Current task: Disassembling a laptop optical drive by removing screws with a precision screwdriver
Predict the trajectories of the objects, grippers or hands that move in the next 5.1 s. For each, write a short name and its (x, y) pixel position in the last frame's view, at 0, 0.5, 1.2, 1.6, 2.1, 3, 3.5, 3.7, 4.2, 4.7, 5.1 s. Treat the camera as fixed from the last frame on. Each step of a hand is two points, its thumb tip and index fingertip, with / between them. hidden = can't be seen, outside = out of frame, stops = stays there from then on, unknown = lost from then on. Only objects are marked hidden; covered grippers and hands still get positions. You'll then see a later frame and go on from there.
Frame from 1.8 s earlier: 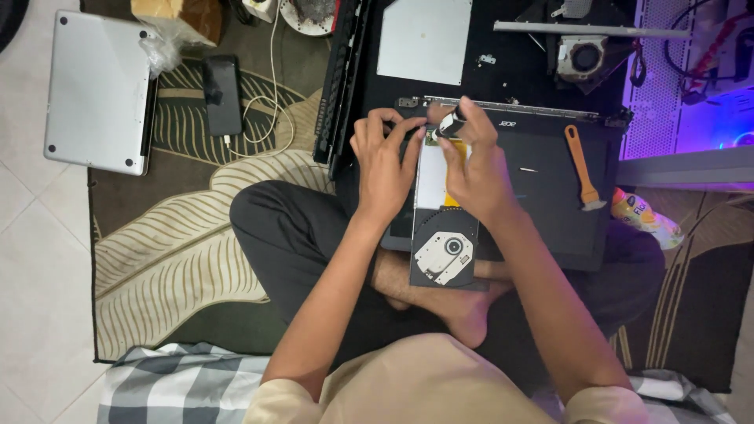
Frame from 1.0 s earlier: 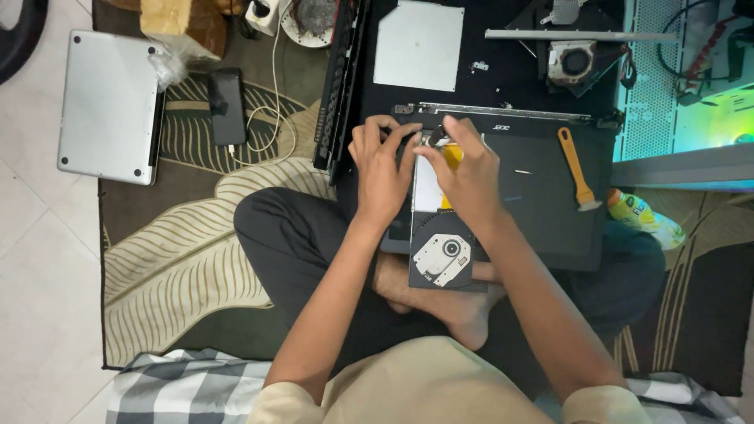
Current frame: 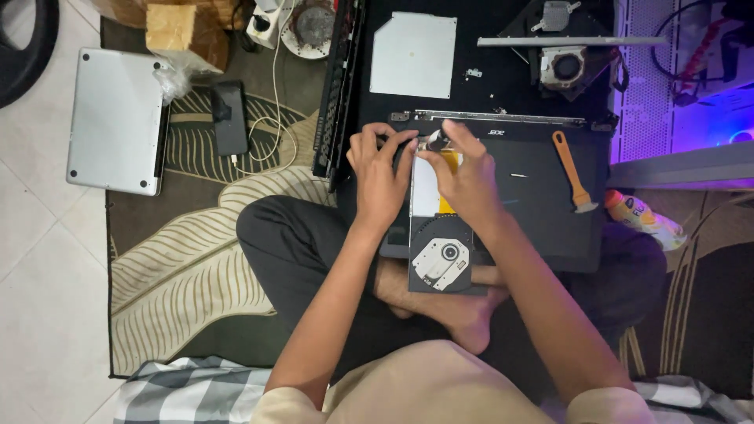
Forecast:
black and silver optical drive: (442, 218) (442, 219) (442, 219) (441, 219) (440, 220) (450, 223) (451, 222) (451, 223) (420, 189) (472, 241) (472, 246)
black and white precision screwdriver: (437, 139) (440, 138) (436, 138) (434, 139) (435, 140) (576, 215) (576, 227) (575, 231) (566, 225) stops
left hand: (414, 143)/(415, 138) (414, 144)/(415, 137) (415, 143)/(417, 138) (416, 144)/(417, 137) (414, 144)/(417, 138) (402, 155)/(400, 146) (425, 299)/(461, 242) (428, 290)/(468, 267) (343, 232)/(355, 196) (406, 257)/(409, 227) (430, 265)/(420, 238)
right hand: (429, 156)/(454, 121) (424, 153)/(457, 112) (432, 154)/(450, 119) (430, 155)/(444, 124) (426, 153)/(446, 123) (541, 217)/(596, 183) (529, 224)/(571, 193) (527, 223)/(563, 195) (560, 221)/(580, 204) (549, 247)/(563, 210) (510, 258)/(526, 218)

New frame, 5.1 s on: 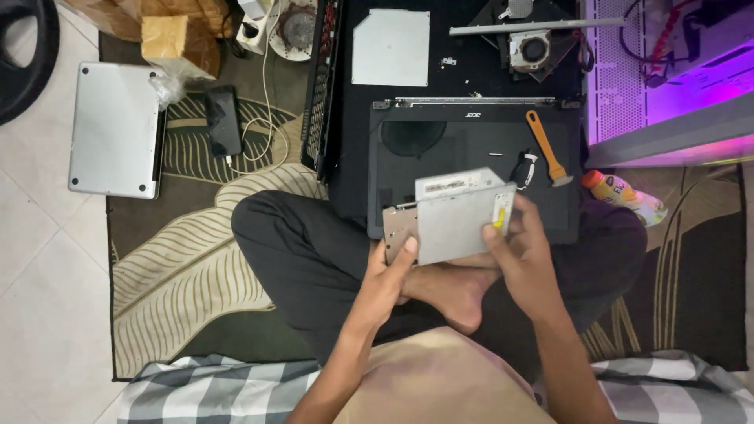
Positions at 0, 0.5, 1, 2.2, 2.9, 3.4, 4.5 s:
black and silver optical drive: (454, 220) (434, 241) (448, 228) (435, 225) (450, 262) (435, 249) (420, 264)
left hand: (413, 238)/(405, 217) (369, 208)/(380, 170) (376, 221)/(401, 195) (381, 234)/(388, 203) (435, 275)/(430, 246) (399, 254)/(403, 224) (317, 258)/(393, 224)
right hand: (488, 227)/(502, 190) (491, 241)/(486, 228) (533, 235)/(520, 196) (495, 242)/(501, 194) (508, 239)/(484, 229) (479, 264)/(484, 221) (448, 311)/(473, 234)

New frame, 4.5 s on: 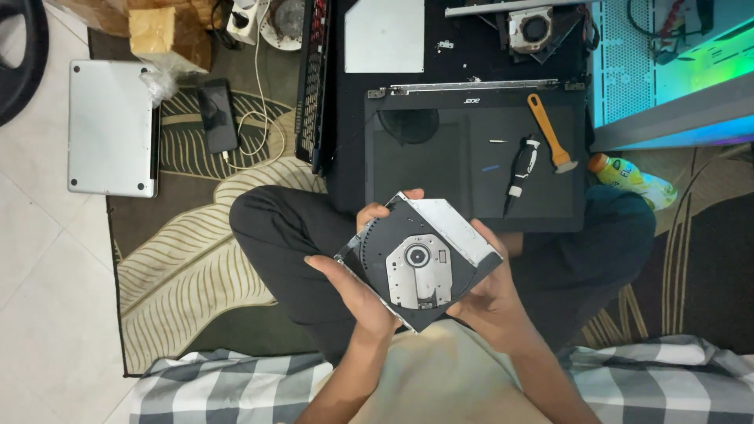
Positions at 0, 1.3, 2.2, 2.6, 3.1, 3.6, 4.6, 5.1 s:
black and silver optical drive: (419, 259) (424, 247) (426, 251) (425, 248) (425, 249) (425, 245) (420, 172) (420, 172)
left hand: (312, 257)/(389, 220) (404, 248)/(386, 196) (421, 240)/(421, 197) (421, 238)/(420, 195) (421, 236)/(422, 194) (416, 229)/(411, 187) (360, 246)/(369, 240) (380, 262)/(377, 263)
right hand: (449, 306)/(474, 226) (487, 254)/(473, 233) (464, 230)/(476, 227) (463, 224)/(472, 225) (463, 220)/(471, 224) (460, 223)/(464, 228) (450, 226)/(464, 184) (470, 281)/(463, 272)

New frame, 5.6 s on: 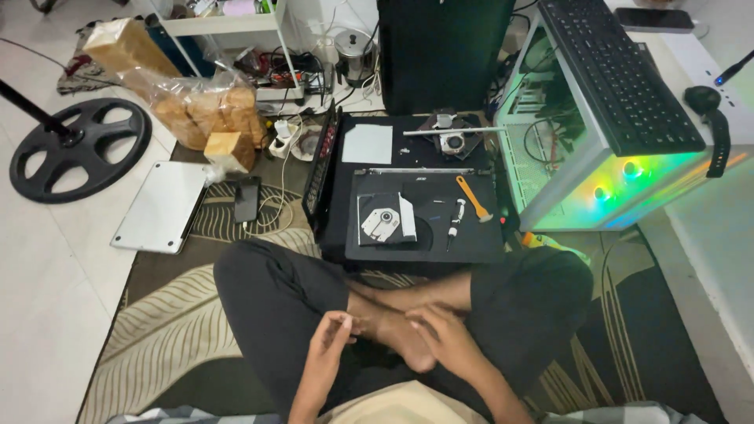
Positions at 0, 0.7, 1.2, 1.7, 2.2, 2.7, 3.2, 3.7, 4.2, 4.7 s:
black and white precision screwdriver: (456, 220) (456, 220) (456, 220) (456, 220) (456, 220) (463, 219) (450, 174) (433, 150) (423, 134) (423, 135)
left hand: (346, 317)/(356, 325) (357, 304)/(365, 296) (383, 314)/(389, 307) (382, 307)/(391, 302) (386, 283)/(387, 285) (342, 273)/(349, 266) (321, 244)/(328, 242) (318, 243)/(325, 247) (323, 246)/(329, 249) (344, 194)/(344, 194)
right hand: (413, 323)/(408, 320) (403, 290)/(405, 276) (390, 328)/(383, 317) (393, 328)/(385, 314) (466, 223)/(483, 204) (462, 222)/(479, 200) (439, 182)/(475, 156) (425, 155)/(448, 139) (417, 138)/(433, 126) (417, 138)/(435, 127)

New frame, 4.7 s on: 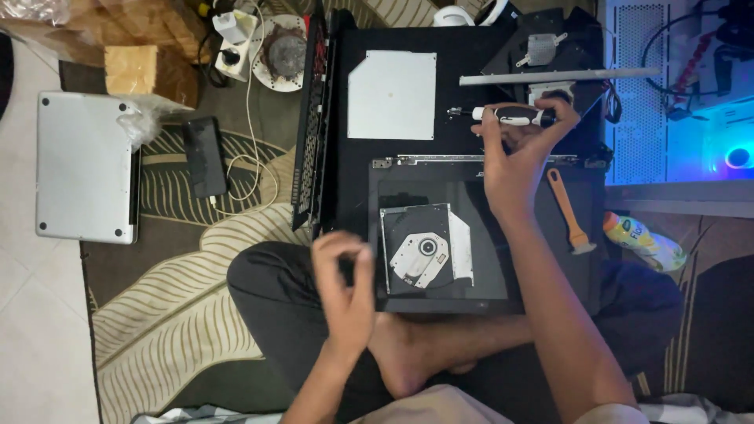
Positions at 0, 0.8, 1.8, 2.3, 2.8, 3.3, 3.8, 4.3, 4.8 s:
black and white precision screwdriver: (507, 115) (532, 227) (546, 248) (556, 247) (552, 247) (551, 248) (553, 247) (528, 256) (519, 249)
left hand: (363, 249)/(363, 249) (450, 260)/(437, 234) (449, 255)/(447, 249) (482, 199)/(481, 194) (445, 120)/(441, 117) (446, 112)/(444, 111) (434, 139)/(436, 134) (454, 266)/(447, 265) (460, 270)/(455, 270)
right hand: (491, 114)/(536, 103) (518, 225)/(581, 204) (537, 243)/(593, 227) (549, 241)/(606, 229) (547, 243)/(603, 230) (544, 245)/(594, 232) (541, 246)/(604, 227) (517, 260)/(577, 226) (510, 253)/(562, 221)

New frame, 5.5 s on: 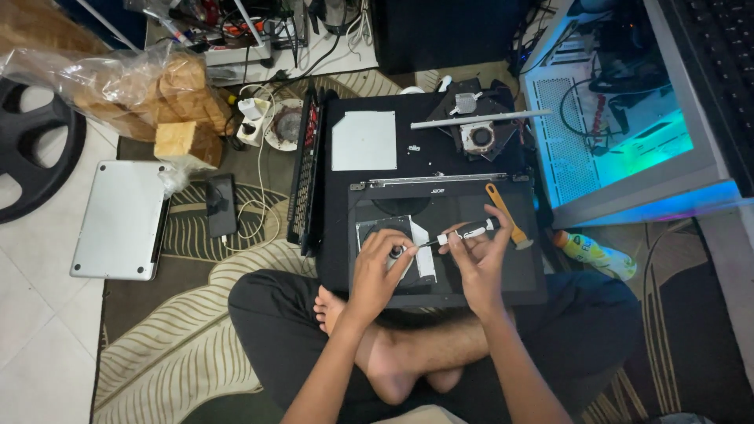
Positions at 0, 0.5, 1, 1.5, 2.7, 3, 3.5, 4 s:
left hand: (415, 248)/(413, 250) (414, 249)/(412, 248) (413, 247)/(412, 247) (415, 248)/(412, 248) (387, 279)/(372, 256) (375, 283)/(366, 255) (373, 264)/(383, 226) (377, 268)/(391, 222)
right hand: (455, 237)/(489, 208) (450, 239)/(487, 211) (450, 239)/(482, 211) (445, 238)/(482, 212) (456, 230)/(505, 198) stops

